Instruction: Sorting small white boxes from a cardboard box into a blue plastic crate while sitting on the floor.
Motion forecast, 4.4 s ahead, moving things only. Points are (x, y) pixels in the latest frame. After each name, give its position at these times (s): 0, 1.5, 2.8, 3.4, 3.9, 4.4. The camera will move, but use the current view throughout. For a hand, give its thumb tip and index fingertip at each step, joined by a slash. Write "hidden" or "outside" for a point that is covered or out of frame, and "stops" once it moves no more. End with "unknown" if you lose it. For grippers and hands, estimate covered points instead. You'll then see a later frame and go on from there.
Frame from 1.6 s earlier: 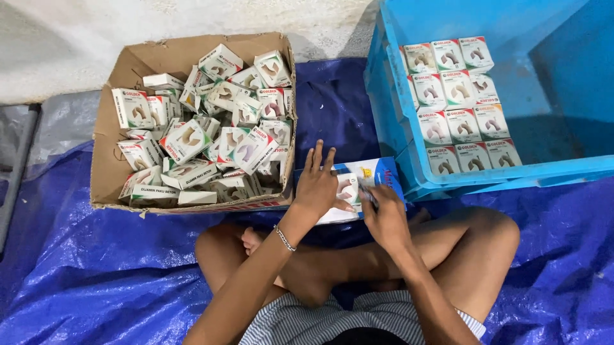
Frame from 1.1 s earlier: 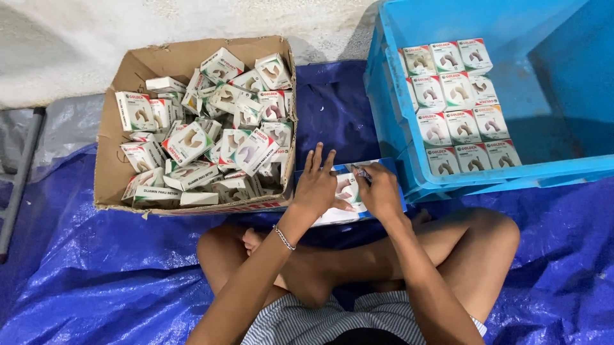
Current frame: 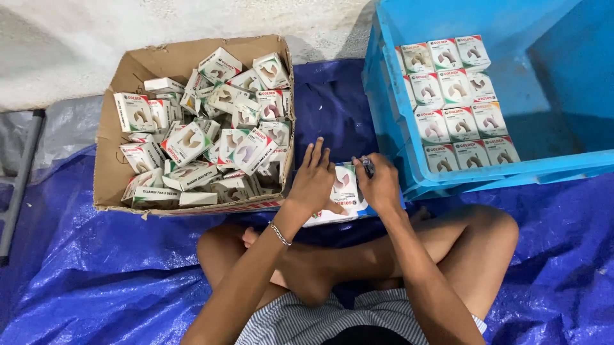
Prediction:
dark blue patterned cloth: (366, 167) (364, 169) (377, 204) (374, 186) (373, 178) (380, 195)
right hand: (358, 161)/(362, 164) (359, 169)/(355, 157) (368, 201)/(369, 193) (363, 182)/(369, 176) (366, 173)/(367, 169) (375, 200)/(380, 180)

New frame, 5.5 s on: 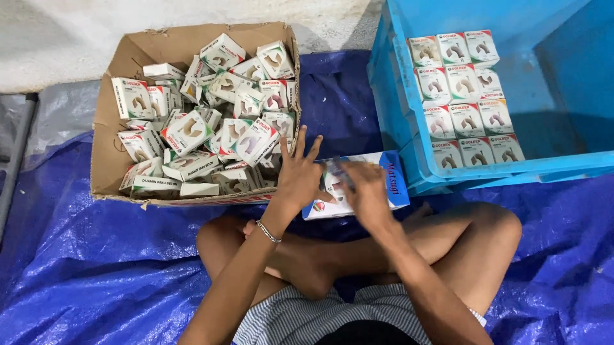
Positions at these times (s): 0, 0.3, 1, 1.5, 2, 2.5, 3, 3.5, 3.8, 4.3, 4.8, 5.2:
small white box with pinkish-brown picture: (338, 180) (341, 180) (343, 179) (344, 178) (345, 178) (343, 178) (345, 177) (343, 180) (346, 181) (346, 179) (354, 184) (358, 177)
dark blue patterned cloth: (343, 173) (351, 188) (370, 173) (359, 184) (338, 182) (337, 177) (333, 176) (354, 164) (342, 189) (337, 176) (387, 179) (393, 178)
left hand: (332, 199)/(324, 169) (333, 200)/(323, 169) (334, 201)/(324, 168) (335, 201)/(324, 168) (335, 200)/(322, 171) (335, 201)/(322, 173) (334, 202)/(322, 173) (339, 203)/(326, 170) (337, 204)/(325, 170) (337, 202)/(321, 174) (354, 219)/(339, 165) (356, 201)/(354, 164)
right hand: (341, 182)/(336, 166) (359, 203)/(350, 191) (373, 185)/(368, 171) (358, 203)/(353, 186) (347, 204)/(338, 185) (348, 192)/(339, 174) (341, 190)/(333, 172) (359, 183)/(354, 163) (348, 210)/(342, 192) (341, 193)/(335, 177) (388, 188)/(390, 174) (393, 184)/(393, 176)

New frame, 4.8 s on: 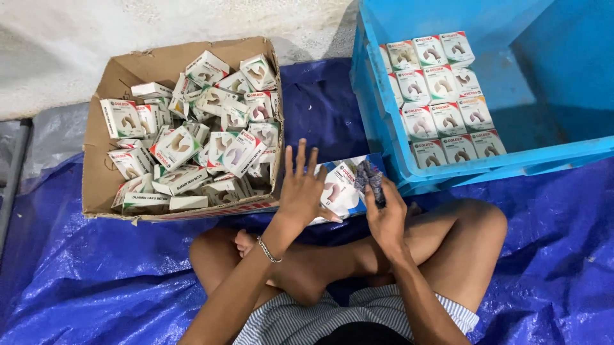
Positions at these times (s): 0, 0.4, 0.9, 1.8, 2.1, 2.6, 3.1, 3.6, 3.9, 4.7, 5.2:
dark blue patterned cloth: (369, 179) (374, 178) (350, 159) (353, 165) (355, 168) (339, 194) (331, 186) (344, 174) (349, 189) (351, 174) (355, 173)
left hand: (341, 221)/(323, 169) (342, 202)/(338, 167) (335, 198)/(325, 181) (343, 187)/(325, 189) (342, 209)/(318, 174) (335, 209)/(321, 179) (334, 206)/(318, 183) (339, 210)/(320, 178) (335, 206)/(321, 181) (335, 202)/(324, 174) (330, 203)/(324, 175)
right hand: (371, 187)/(372, 174) (375, 184)/(374, 175) (360, 171)/(350, 157) (359, 173)/(353, 160) (360, 174)/(361, 162) (335, 205)/(333, 191) (330, 193)/(325, 178) (343, 185)/(342, 169) (348, 200)/(346, 184) (349, 182)/(351, 167) (355, 181)/(357, 167)

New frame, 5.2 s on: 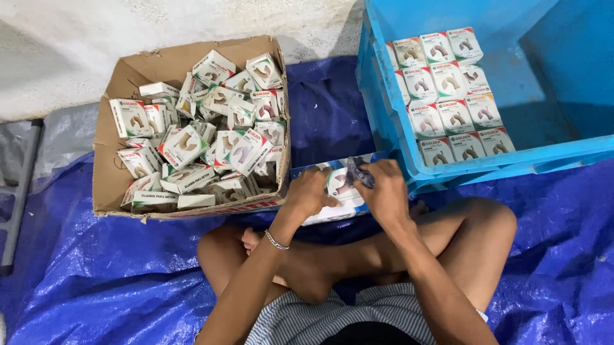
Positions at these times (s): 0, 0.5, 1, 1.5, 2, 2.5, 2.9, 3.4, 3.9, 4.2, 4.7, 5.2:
small white box with pinkish-brown picture: (342, 183) (340, 184) (342, 185) (333, 176) (329, 176) (333, 170) (333, 173) (335, 178) (327, 188) (329, 180) (382, 133) (483, 68)
dark blue patterned cloth: (359, 174) (364, 184) (360, 188) (356, 162) (351, 169) (361, 168) (362, 166) (358, 160) (371, 168) stops
left hand: (335, 205)/(328, 176) (335, 204)/(327, 174) (338, 208)/(324, 175) (329, 176)/(325, 176) (333, 189)/(322, 177) (326, 187)/(317, 175) (334, 213)/(323, 179) (318, 200)/(338, 156) (319, 210)/(323, 164) (318, 202)/(324, 153) (370, 158)/(375, 101) (467, 93)/(479, 30)
right hand: (359, 183)/(361, 168) (362, 194)/(367, 181) (358, 196)/(364, 186) (355, 164)/(356, 154) (346, 178)/(345, 162) (356, 173)/(357, 161) (360, 176)/(359, 161) (353, 166)/(357, 144) (330, 211)/(328, 162) (333, 203)/(331, 157) (393, 157)/(387, 93) (498, 89)/(498, 28)

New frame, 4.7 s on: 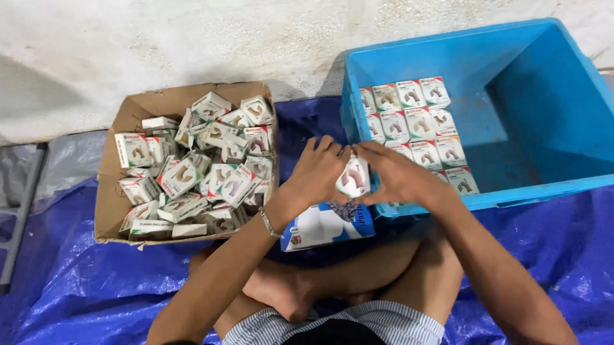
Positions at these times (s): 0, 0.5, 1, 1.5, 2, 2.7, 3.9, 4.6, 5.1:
small white box with pinkish-brown picture: (353, 177) (441, 122) (467, 111) (451, 118) stops
small white box with tan picture: (179, 178) (179, 178) (179, 178) (179, 178) (179, 178) (179, 178) (179, 178) (195, 175) (198, 172)
left hand: (343, 198)/(347, 150) (428, 142)/(435, 92) (459, 128)/(461, 91) (444, 133)/(440, 115) (440, 134)/(437, 111) (423, 156)/(423, 136) (265, 174)/(260, 172) (193, 192)/(174, 166) (200, 192)/(182, 160)
right hand: (358, 203)/(355, 147) (451, 144)/(450, 93) (478, 127)/(470, 88) (459, 131)/(453, 100) (451, 132)/(453, 93) (442, 153)/(441, 131) (252, 184)/(264, 173) (215, 177)/(180, 159) (204, 179)/(185, 156)

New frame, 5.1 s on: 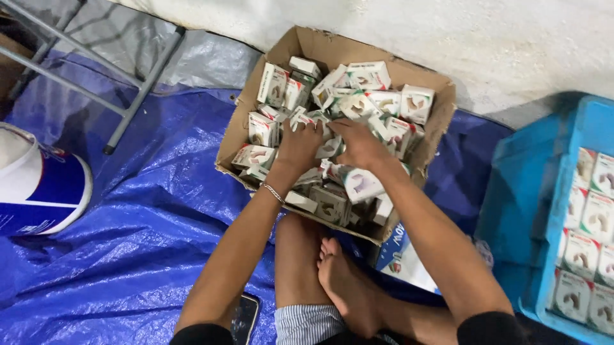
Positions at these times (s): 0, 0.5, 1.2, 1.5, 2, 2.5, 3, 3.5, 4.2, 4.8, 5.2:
small white box with tan picture: (327, 145) (422, 208) (440, 262) (431, 262) (424, 265) (431, 264) stops
dark blue patterned cloth: (483, 254) (483, 254) (477, 264) (459, 255) (448, 253) (437, 272) (439, 276) (435, 277) (452, 262) (444, 254) (446, 269)
left hand: (320, 165)/(320, 125) (393, 218)/(414, 185) (425, 258)/(442, 240) (415, 281)/(431, 239) (409, 282)/(421, 240) (418, 287)/(433, 241) (417, 287)/(426, 238) (416, 284)/(431, 242) (415, 288)/(429, 241) (414, 289)/(427, 238) (416, 288)/(429, 243)
right hand: (338, 162)/(330, 126) (421, 240)/(435, 194) (466, 291)/(491, 256) (462, 279)/(462, 252) (448, 271)/(464, 254) (436, 289)/(443, 274) (438, 295)/(441, 276) (433, 295)/(437, 278) (446, 274)/(450, 259) (438, 262)/(445, 252) (445, 283)/(449, 273)

